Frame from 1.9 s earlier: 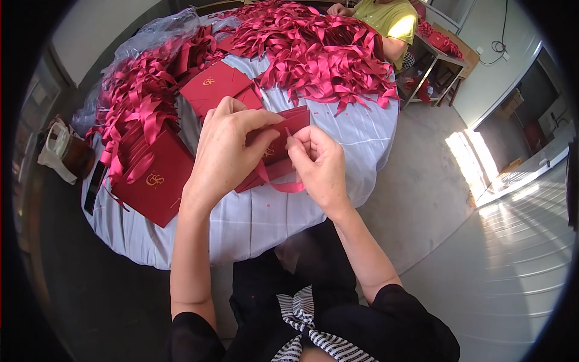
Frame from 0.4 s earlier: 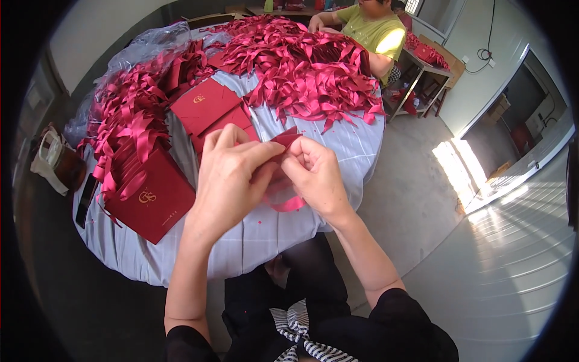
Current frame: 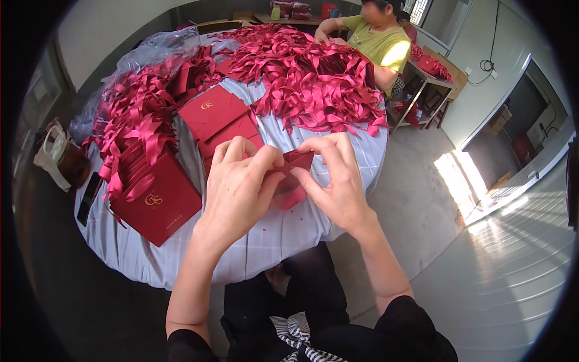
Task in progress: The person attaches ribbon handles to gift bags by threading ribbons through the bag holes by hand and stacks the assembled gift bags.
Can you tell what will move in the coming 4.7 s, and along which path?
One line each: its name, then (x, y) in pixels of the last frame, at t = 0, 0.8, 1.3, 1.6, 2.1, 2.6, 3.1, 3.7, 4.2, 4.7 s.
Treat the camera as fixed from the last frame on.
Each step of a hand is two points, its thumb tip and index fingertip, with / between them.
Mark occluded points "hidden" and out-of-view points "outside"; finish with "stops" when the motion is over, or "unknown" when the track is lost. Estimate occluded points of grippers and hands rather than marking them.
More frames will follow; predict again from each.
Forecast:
red paper gift bag with gold logo: (282, 181) (282, 181) (292, 180) (292, 183) (293, 180) (272, 181) (285, 199) (275, 224) (278, 223) (307, 183)
pink-red satin ribbon: (288, 201) (294, 196) (281, 150) (283, 154) (287, 154) (283, 180) (285, 186) (269, 190) (270, 190) (325, 135)
left hand: (275, 174)/(276, 162) (276, 177)/(274, 168) (276, 178)/(277, 170) (276, 182)/(276, 173) (275, 180)/(276, 172) (220, 138)/(225, 140) (259, 159)/(257, 167) (242, 167)/(235, 175) (244, 169)/(236, 178) (280, 200)/(259, 147)
right hand: (303, 168)/(313, 142) (283, 166)/(284, 163) (282, 99)/(275, 108) (292, 139)/(275, 141) (292, 130)/(277, 130) (296, 140)/(290, 143) (298, 156)/(291, 153) (296, 165)/(291, 178) (300, 162)/(288, 174) (307, 154)/(304, 137)

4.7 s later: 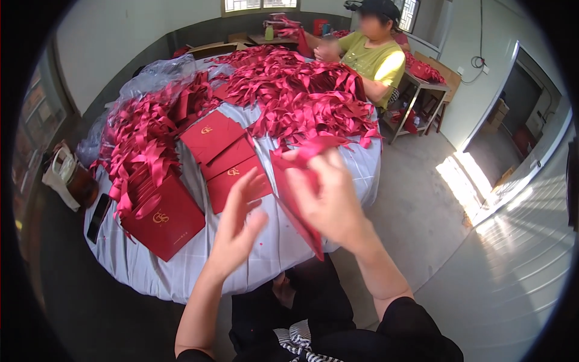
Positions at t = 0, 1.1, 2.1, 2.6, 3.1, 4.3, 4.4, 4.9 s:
red paper gift bag with gold logo: (297, 197) (246, 213) (244, 208) (246, 211) (249, 208) (254, 203) (249, 203) (234, 203)
pink-red satin ribbon: (309, 152) (216, 183) (212, 188) (215, 190) (234, 183) (236, 181) (231, 180) (213, 180)
pink-red satin ribbon: hidden hidden hidden hidden hidden (301, 189) (300, 193) (281, 191)
left hand: (274, 215)/(253, 167) (227, 214)/(192, 177) (216, 213)/(219, 201) (208, 213)/(207, 206) (210, 214)/(209, 210) (220, 209)/(220, 205) (217, 208)/(216, 204) (202, 208)/(200, 204)
right hand: (295, 171)/(291, 156) (269, 197)/(270, 189) (245, 200)/(253, 191) (249, 207)/(256, 202) (305, 152)/(312, 132) (312, 193)/(311, 191) (314, 202)/(316, 199) (280, 182)/(286, 181)

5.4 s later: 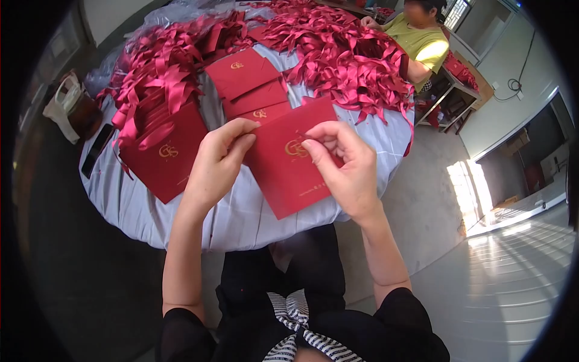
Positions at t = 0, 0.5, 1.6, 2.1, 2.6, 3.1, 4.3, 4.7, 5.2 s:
red paper gift bag with gold logo: (297, 158) (307, 165) (318, 148) (298, 176) (304, 169) (313, 164) (316, 154) (285, 153) (261, 160)
pink-red satin ribbon: (337, 154) (311, 166) (319, 165) (319, 198) (320, 203) (301, 168) (293, 168) (292, 160) (300, 151)
left hand: (251, 137)/(254, 130) (266, 144)/(271, 138) (286, 167)/(301, 142) (282, 165)/(284, 139) (283, 163)/(280, 146) (289, 174)/(296, 155) (280, 158)/(289, 148) (247, 140)/(249, 132) (238, 133)/(236, 130)
right hand: (310, 142)/(316, 136) (291, 154)/(302, 153) (303, 159)/(314, 160) (297, 158)/(303, 154) (295, 153)/(302, 150) (281, 107)/(282, 111) (306, 184)/(314, 176) (326, 180)/(322, 172) (324, 166)/(322, 163)

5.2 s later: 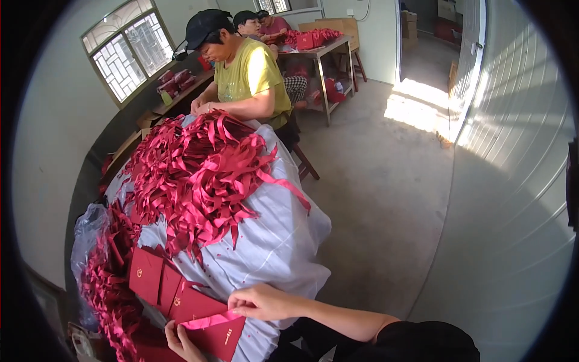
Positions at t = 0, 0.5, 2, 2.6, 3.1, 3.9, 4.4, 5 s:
red paper gift bag with gold logo: (210, 326) (217, 321) (209, 315) (209, 315) (209, 314) (201, 329) (205, 342) (201, 348)
pink-red satin ribbon: (211, 320) (216, 320) (215, 315) (214, 317) (214, 316) (204, 324) (216, 337) outside
left hand: (178, 326)/(177, 322) (185, 325)/(184, 322) (186, 320)/(184, 314) (183, 319)/(184, 317) (183, 319)/(183, 316) (169, 335)/(166, 331) (174, 353)/(168, 349) (183, 349)/(178, 345)
right hand: (237, 313)/(236, 309) (240, 307)/(238, 302) (234, 295)/(234, 295) (232, 297)/(233, 296) (234, 297)/(234, 296) (233, 300)/(232, 299) (246, 312)/(233, 299) (227, 342)/(207, 334)

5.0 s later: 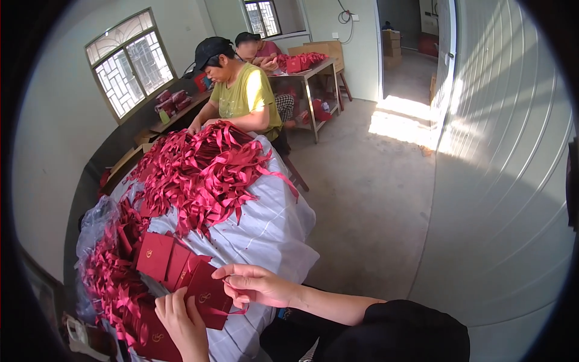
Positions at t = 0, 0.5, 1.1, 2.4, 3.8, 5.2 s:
red paper gift bag with gold logo: (206, 297) (210, 281) (218, 280) (218, 294) (209, 289) (209, 284)
pink-red satin ribbon: (237, 310) (236, 285) (230, 269) (224, 279) (231, 301) (238, 300)
left hand: (189, 298)/(186, 294) (196, 271)/(194, 269) (199, 266)/(198, 261) (190, 278)/(188, 273) (200, 282)/(198, 276) (208, 290)/(206, 280)
right hand: (232, 276)/(214, 275) (230, 268)/(225, 266) (224, 262)/(222, 257) (274, 210)/(262, 200) (234, 269)/(228, 273) (215, 281)/(228, 295)

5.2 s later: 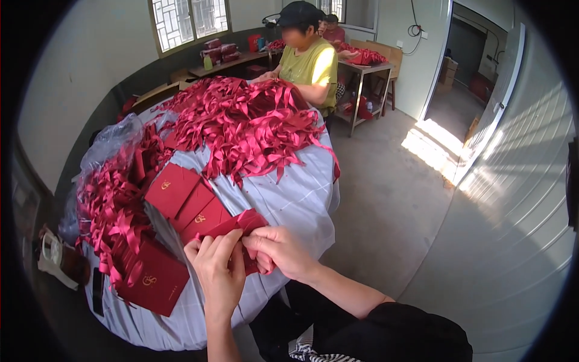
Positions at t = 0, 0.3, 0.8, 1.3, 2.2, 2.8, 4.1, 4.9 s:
red paper gift bag with gold logo: (239, 239) (237, 243) (237, 241) (239, 245) (241, 244) (242, 246) (241, 245) (252, 255)
pink-red satin ribbon: (265, 264) (265, 265) (264, 264) (262, 270) (250, 264) (248, 267) (251, 261) (256, 244)
right hand: (246, 237)/(254, 256) (246, 240)/(257, 258) (246, 238)/(256, 257) (242, 245)/(252, 263) (243, 243)/(249, 253) (241, 241)/(248, 252) (249, 246)/(251, 239) (243, 237)/(247, 233)

